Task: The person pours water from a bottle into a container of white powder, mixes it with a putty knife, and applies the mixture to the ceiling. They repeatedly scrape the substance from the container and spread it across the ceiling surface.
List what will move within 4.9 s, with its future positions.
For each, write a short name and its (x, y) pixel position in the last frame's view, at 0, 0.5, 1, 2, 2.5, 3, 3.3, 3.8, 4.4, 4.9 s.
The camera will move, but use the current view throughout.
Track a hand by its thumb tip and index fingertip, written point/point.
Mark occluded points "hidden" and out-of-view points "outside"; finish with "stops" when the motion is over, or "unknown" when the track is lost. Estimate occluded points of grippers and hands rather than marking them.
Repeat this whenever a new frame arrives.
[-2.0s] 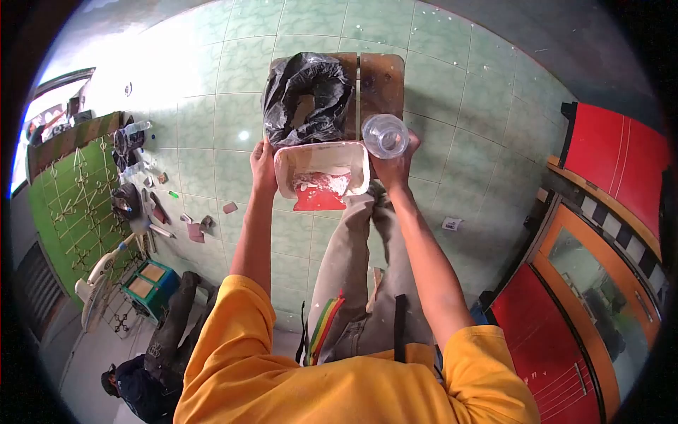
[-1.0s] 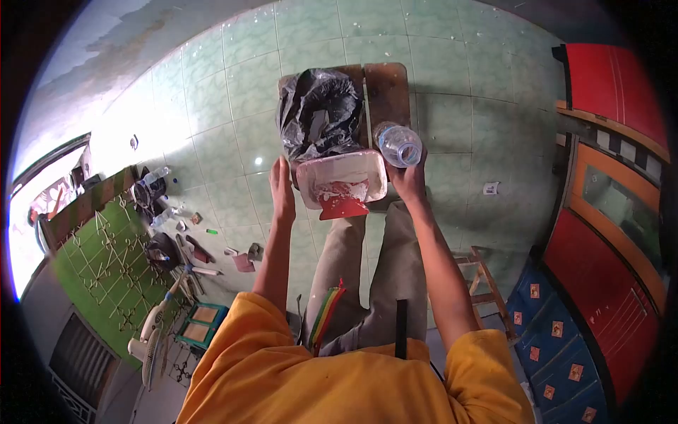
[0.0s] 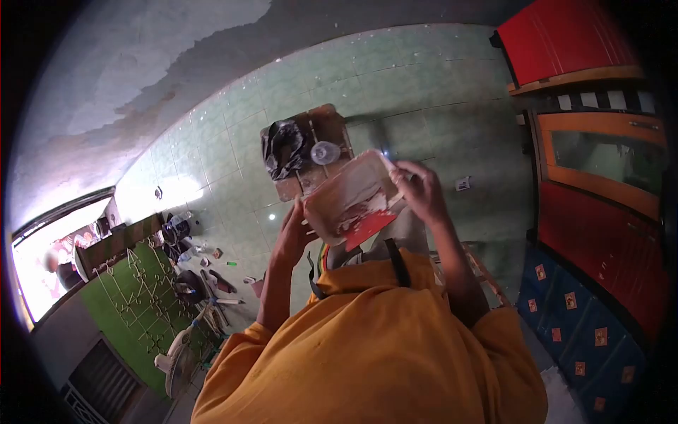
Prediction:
clear plastic water bottle: (325, 153) (325, 153) (325, 153) (325, 153) (325, 153) (325, 153) (325, 153) (325, 153) (325, 153) (329, 132)
pink rectangular plastic container: (351, 196) (584, 99) outside hidden hidden hidden hidden outside (331, 39) (268, 127)
red putty knife: (364, 220) (605, 117) hidden hidden hidden hidden hidden outside (345, 33) (281, 120)
left hand: (295, 201)/(314, 199) (480, 99)/(478, 96) (489, 12)/(464, 7) outside outside outside outside (435, 6)/(416, 7) (352, 142)/(338, 125) (297, 190)/(290, 172)
right hand: (394, 174)/(395, 165) (544, 69)/(527, 67) (515, 5)/(523, 5) outside outside unknown

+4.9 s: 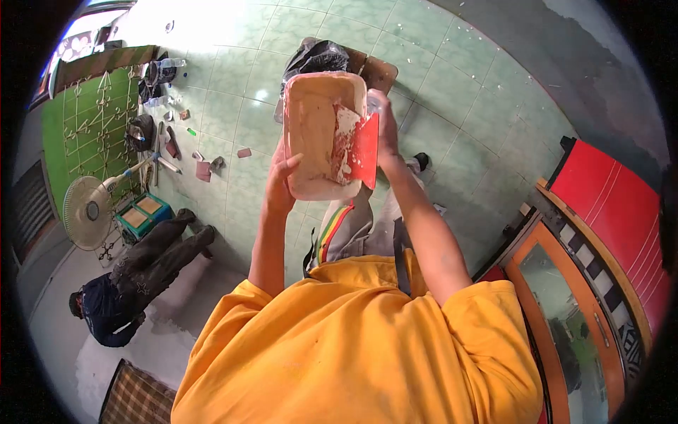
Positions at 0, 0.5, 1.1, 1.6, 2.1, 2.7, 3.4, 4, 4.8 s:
clear plastic water bottle: (373, 106) (477, 222) (463, 256) (458, 259) (456, 262) (456, 259) (459, 230) hidden hidden
pink rectangular plastic container: (325, 136) (402, 119) (461, 150) (465, 159) (467, 170) (469, 169) (428, 102) (428, 95) (465, 125)
red putty knife: (356, 147) (437, 135) (496, 171) (498, 182) (499, 192) (499, 192) (461, 126) (453, 128) (484, 159)
left hand: (296, 160)/(302, 123) (369, 143)/(380, 98) (428, 181)/(439, 128) (432, 182)/(445, 132) (434, 192)/(447, 139) (436, 192)/(450, 139) (392, 120)/(408, 87) (375, 92)/(403, 81) (423, 113)/(444, 106)
right hand: (352, 114)/(369, 94) (448, 229)/(509, 203) (444, 259)/(493, 220) (440, 263)/(488, 226) (439, 264)/(485, 232) (440, 261)/(484, 230) (434, 238)/(488, 212) (351, 127)/(369, 102) (370, 120)/(394, 101)

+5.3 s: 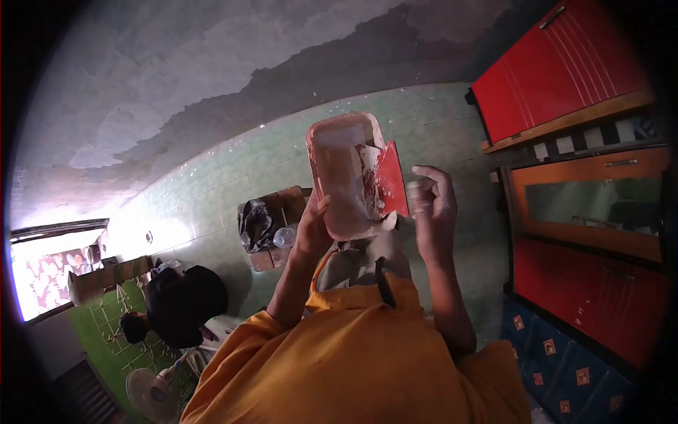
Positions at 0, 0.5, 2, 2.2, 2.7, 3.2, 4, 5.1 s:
pink rectangular plastic container: (350, 176) (440, 113) (401, 6) (397, 1) outside (397, 10) (394, 28) (396, 12)
red putty knife: (382, 180) (462, 106) outside outside outside outside (407, 15) (399, 2)
left hand: (322, 200)/(336, 171) (435, 135)/(421, 111) (399, 14)/(384, 12) (390, 6)/(382, 9) (396, 5)/(388, 5) (386, 10)/(384, 17) (379, 26)/(390, 34) (383, 12)/(387, 18)
right hand: (409, 185)/(415, 174) (468, 123)/(473, 112) (411, 5)/(416, 3) outside outside outside (406, 16)/(412, 16) (402, 8)/outside

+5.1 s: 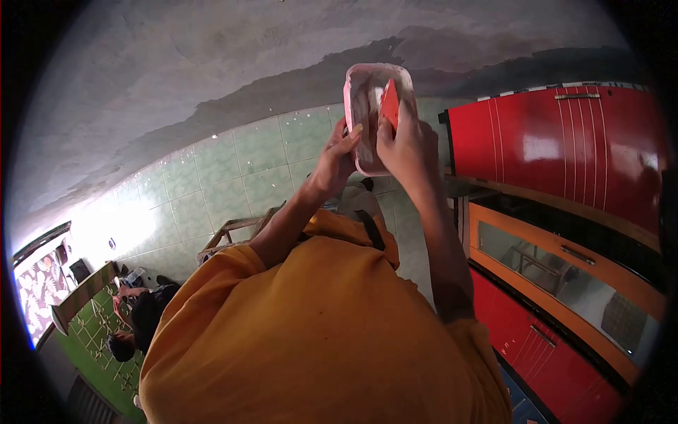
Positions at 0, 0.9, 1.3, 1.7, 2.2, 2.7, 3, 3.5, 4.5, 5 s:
pink rectangular plastic container: (376, 117) (394, 115) (394, 115) (392, 110) (383, 107) (379, 100) (386, 93) (381, 96) (384, 106) (376, 99)
red putty knife: (386, 105) (408, 106) (410, 104) (400, 100) (403, 94) (396, 83) (388, 82) (405, 83) (376, 89) (406, 79)
left hand: (355, 130)/(361, 113) (367, 131)/(370, 105) (373, 129)/(372, 104) (369, 124)/(369, 102) (356, 118)/(363, 101) (357, 113)/(359, 94) (359, 109)/(361, 87) (356, 113)/(353, 87) (355, 123)/(360, 92) (351, 122)/(349, 90)
right hand: (387, 120)/(401, 87) (409, 127)/(417, 106) (408, 124)/(417, 116) (402, 119)/(411, 111) (404, 103)/(415, 102) (396, 99)/(406, 81) (387, 98)/(400, 86) (410, 96)/(422, 87) (380, 109)/(389, 101) (407, 92)/(419, 87)

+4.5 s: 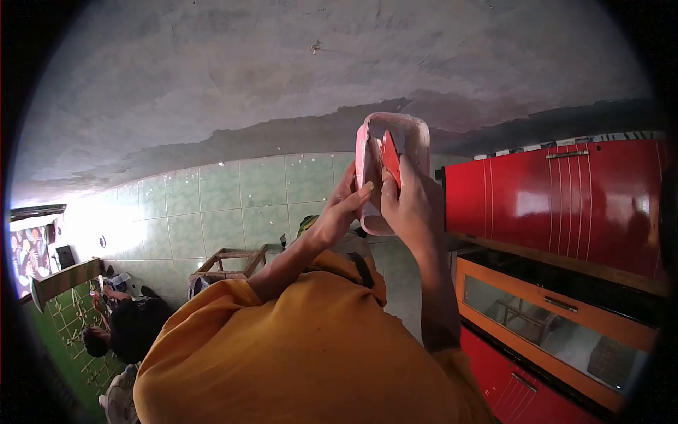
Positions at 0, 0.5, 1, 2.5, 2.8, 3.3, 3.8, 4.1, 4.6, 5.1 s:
pink rectangular plastic container: (391, 172) (385, 165) (406, 175) (337, 120) (339, 116) (342, 120) (342, 118) (341, 122) (340, 122) (333, 121)
red putty knife: (387, 157) (413, 151) (426, 166) (347, 113) (341, 106) (353, 110) (354, 108) (361, 108) stops
left hand: (367, 185)/(372, 156) (363, 184)/(363, 153) (393, 194)/(383, 162) (317, 142)/(320, 113) (319, 137)/(321, 111) (320, 133)/(325, 114) (320, 131)/(326, 112) (321, 137)/(322, 113) (312, 137)/(323, 115) (307, 137)/(316, 115)
right hand: (388, 175)/(397, 168) (412, 163)/(423, 159) (425, 182)/(433, 176) (345, 129)/(357, 120) (342, 116)/(352, 106) (348, 124)/(359, 118) (355, 120)/(367, 114) (357, 122)/(366, 115) (356, 110)/(367, 109) (361, 114)/(373, 111)

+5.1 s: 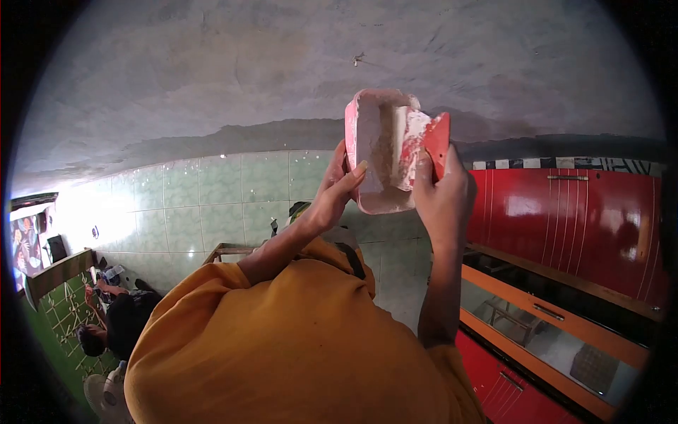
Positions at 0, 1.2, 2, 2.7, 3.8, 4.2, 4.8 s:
pink rectangular plastic container: (383, 149) (377, 154) (381, 167) (380, 159) (383, 156) (382, 154) (393, 152)
red putty knife: (424, 143) (396, 154) (401, 155) (415, 148) (396, 151) (425, 147) (393, 144)
left hand: (361, 166)/(362, 137) (357, 168)/(360, 143) (358, 173)/(368, 156) (362, 169)/(364, 149) (370, 172)/(366, 148) (368, 166)/(361, 144) (368, 162)/(374, 143)
right hand: (421, 153)/(429, 150) (391, 173)/(401, 165) (398, 167)/(411, 159) (413, 161)/(425, 153) (391, 169)/(404, 162) (417, 163)/(431, 148) (400, 160)/(411, 156)

